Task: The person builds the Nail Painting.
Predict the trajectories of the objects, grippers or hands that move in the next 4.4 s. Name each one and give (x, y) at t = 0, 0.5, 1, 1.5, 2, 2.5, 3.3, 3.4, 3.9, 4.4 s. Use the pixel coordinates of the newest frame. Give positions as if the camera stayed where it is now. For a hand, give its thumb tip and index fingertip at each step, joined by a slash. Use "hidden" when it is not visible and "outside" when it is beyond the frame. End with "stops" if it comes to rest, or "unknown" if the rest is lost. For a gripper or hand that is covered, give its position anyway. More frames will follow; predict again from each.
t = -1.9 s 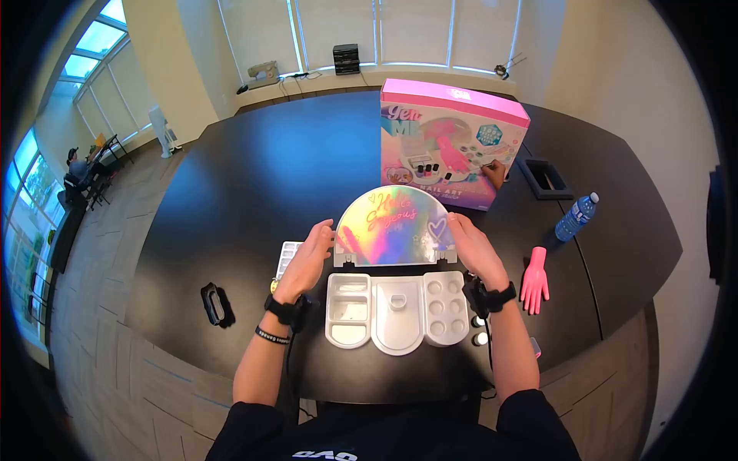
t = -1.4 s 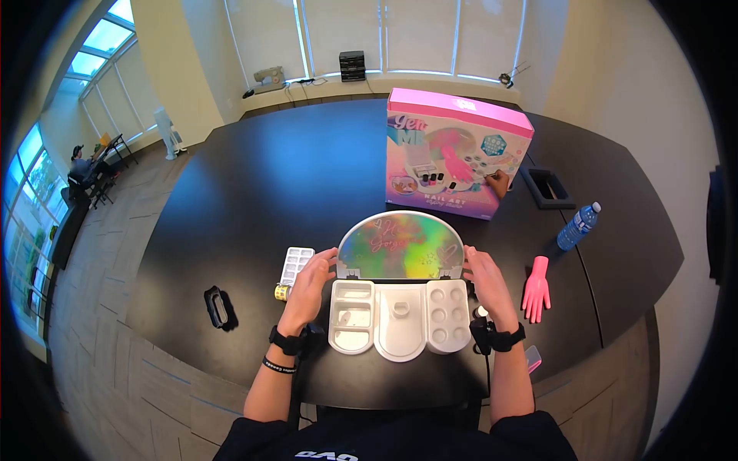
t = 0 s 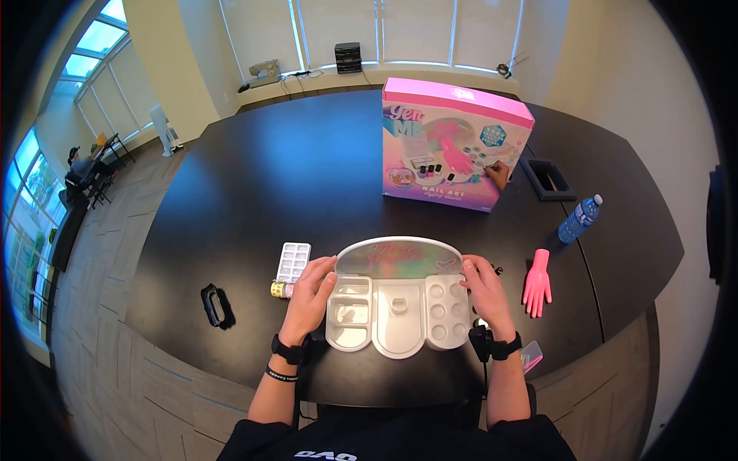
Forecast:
pink mannequin hand: (537, 282) (537, 282) (537, 282) (537, 282) (537, 282) (542, 281) (546, 278) (548, 276) (518, 297) (441, 320)
left hand: (334, 271)/(337, 256) (336, 274)/(337, 258) (339, 279)/(335, 261) (339, 280)/(336, 259) (336, 289)/(331, 265) (336, 304)/(336, 282) (345, 311)/(345, 293) (346, 311)/(346, 293) (364, 318)/(362, 296) (401, 343)/(402, 304)
right hand: (466, 258)/(460, 256) (462, 262)/(462, 261) (457, 266)/(462, 262) (452, 273)/(460, 261) (506, 265)/(513, 250) (527, 277)/(547, 257) (529, 285)/(554, 252) (531, 283)/(556, 250) (496, 297)/(519, 250) (425, 324)/(451, 272)

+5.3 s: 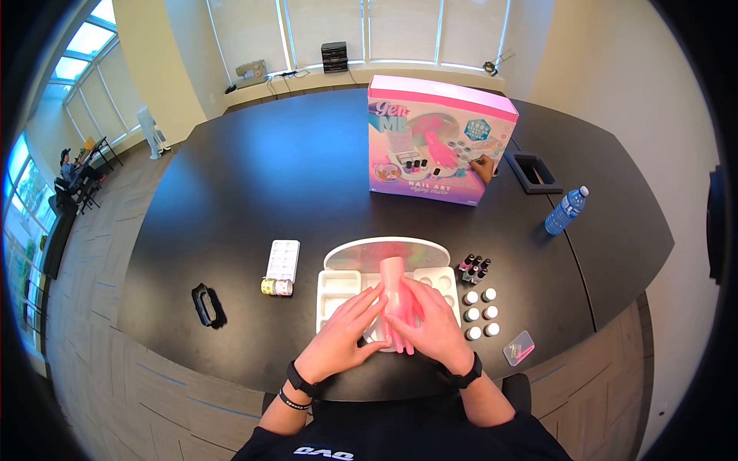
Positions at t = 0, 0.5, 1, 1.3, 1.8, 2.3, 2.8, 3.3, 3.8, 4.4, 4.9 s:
left hand: (388, 344)/(389, 292) (375, 340)/(380, 293) (373, 338)/(379, 292) (370, 338)/(376, 293) (369, 338)/(376, 291) (375, 343)/(373, 288) (378, 341)/(378, 290) (362, 327)/(359, 286) (299, 284)/(283, 259) (296, 270)/(280, 245) (293, 272)/(277, 246)
right hand: (387, 317)/(405, 276) (387, 315)/(397, 284) (388, 315)/(396, 286) (387, 316)/(395, 287) (387, 317)/(395, 289) (388, 314)/(396, 288) (386, 316)/(393, 292) (399, 311)/(405, 289) (446, 300)/(453, 279) (477, 303)/(481, 285) (475, 306)/(480, 290)

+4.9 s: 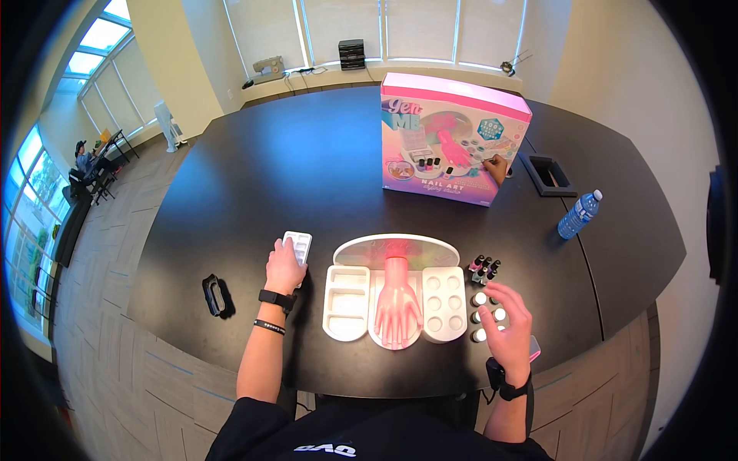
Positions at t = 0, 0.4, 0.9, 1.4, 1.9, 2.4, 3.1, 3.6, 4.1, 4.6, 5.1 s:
white compartment case of nails: (297, 248) (296, 232) (321, 252) (337, 260) (346, 262) stops
left hand: (303, 266)/(288, 240) (304, 249)/(283, 217) (340, 269)/(291, 221) (353, 272)/(318, 229) (361, 274)/(327, 235) (356, 272)/(328, 241) (340, 256)/(326, 245) (332, 255)/(331, 251) (325, 256)/(328, 247) (328, 259)/(328, 252) (328, 261)/(322, 244)
right hand: (481, 308)/(487, 291) (481, 309)/(486, 292) (477, 311)/(482, 293) (475, 314)/(480, 295) (476, 317)/(480, 299) (472, 317)/(477, 300) stops

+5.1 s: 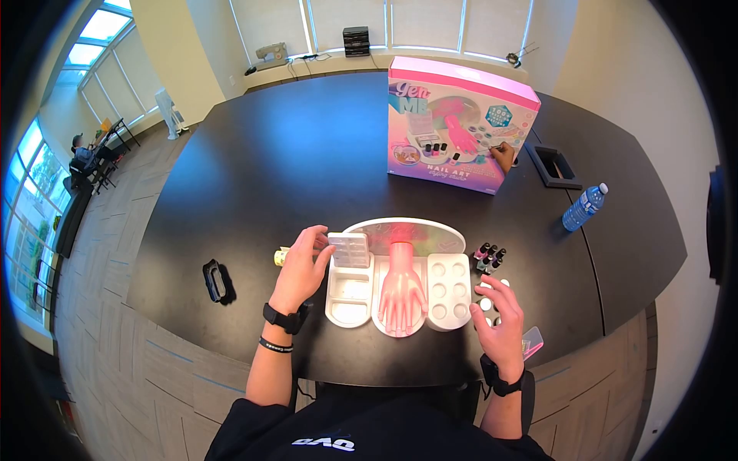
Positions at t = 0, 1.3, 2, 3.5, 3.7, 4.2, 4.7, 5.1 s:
yellow sticker roll: (280, 257) (281, 258) (316, 270) (341, 285) stops
left hand: (331, 245)/(326, 228) (279, 263)/(282, 241) (312, 277)/(315, 260) (335, 289)/(338, 278) (326, 286)/(327, 270) (295, 264)/(296, 239) (296, 261)/(298, 241) (297, 263)/(292, 248)
right hand: (473, 306)/(478, 288) (493, 294)/(499, 280) (493, 294)/(497, 279) (490, 296)/(494, 281) (490, 296)/(494, 281) (492, 295)/(495, 280) (505, 294)/(505, 278) (508, 298)/(504, 278)

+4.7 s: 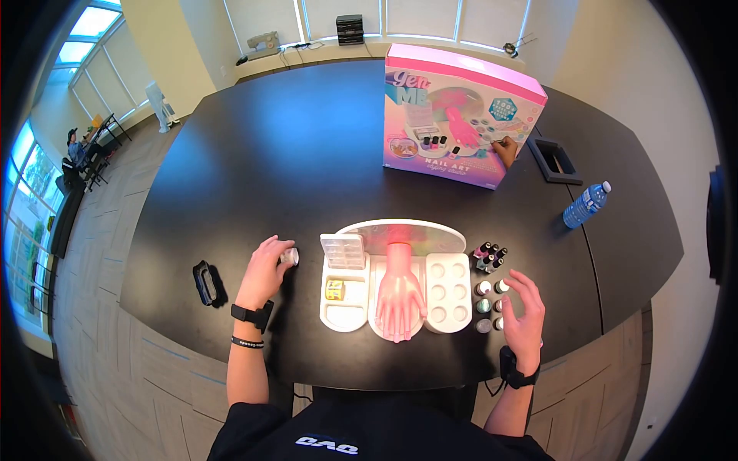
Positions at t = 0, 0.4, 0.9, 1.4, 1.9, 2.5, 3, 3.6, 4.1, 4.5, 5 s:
pale pink sticker roll: (289, 257) (289, 258) (300, 265) (342, 285) (352, 292) stops
left hand: (288, 261)/(290, 240) (289, 264)/(283, 248) (300, 273)/(291, 257) (343, 291)/(340, 277) (353, 295)/(351, 284) (352, 295)/(351, 287) (350, 293)/(349, 285) (341, 293)/(340, 284) (336, 295)/(349, 281) (335, 291)/(342, 276) (336, 294)/(343, 280)
right hand: (506, 296)/(506, 280) (510, 301)/(505, 280) (509, 304)/(503, 282) (505, 305)/(500, 284) (500, 297)/(500, 282) (482, 290)/(486, 281) (480, 291)/(486, 282) (491, 284)/(496, 275) (491, 251)/(495, 244) (484, 246)/(487, 238) (482, 243)/(488, 235)

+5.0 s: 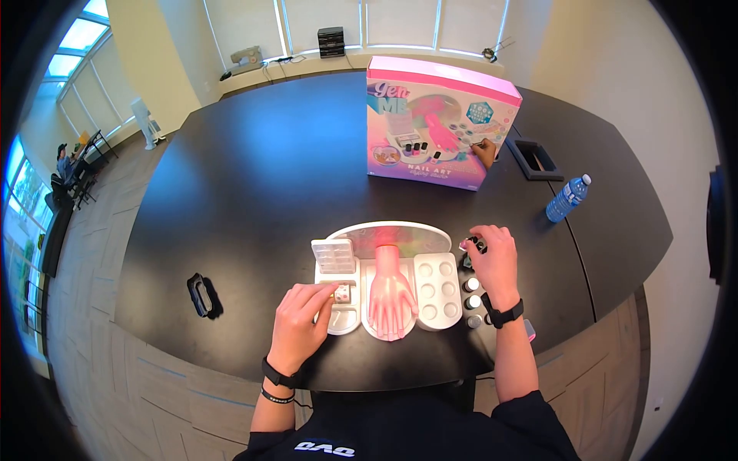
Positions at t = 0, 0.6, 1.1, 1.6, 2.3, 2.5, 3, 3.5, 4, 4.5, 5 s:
light purple nail polish bottle with black cap: (469, 244) (418, 297) (384, 304) (318, 311) stops
pink nail polish bottle with black cap: hidden hidden hidden hidden hidden (470, 252) (470, 252) (474, 251) (477, 241) (453, 263) (397, 306)
left hand: (330, 297)/(335, 283) (399, 320)/(408, 292) (382, 312)/(383, 291) (321, 313)/(320, 302) (326, 315)/(323, 307) (328, 315)/(324, 306) (327, 319)/(322, 304) (323, 316)/(316, 300) (318, 308)/(313, 294) (340, 307)/(339, 293) (382, 324)/(384, 304)
right hand: (467, 241)/(472, 233) (417, 298)/(424, 283) (390, 310)/(393, 292) (439, 284)/(443, 275) (476, 265)/(478, 258) (485, 257)/(488, 249) (484, 245)/(483, 236) (482, 247)/(479, 241) (486, 243)/(484, 231) (465, 265)/(466, 252) (407, 311)/(403, 297)

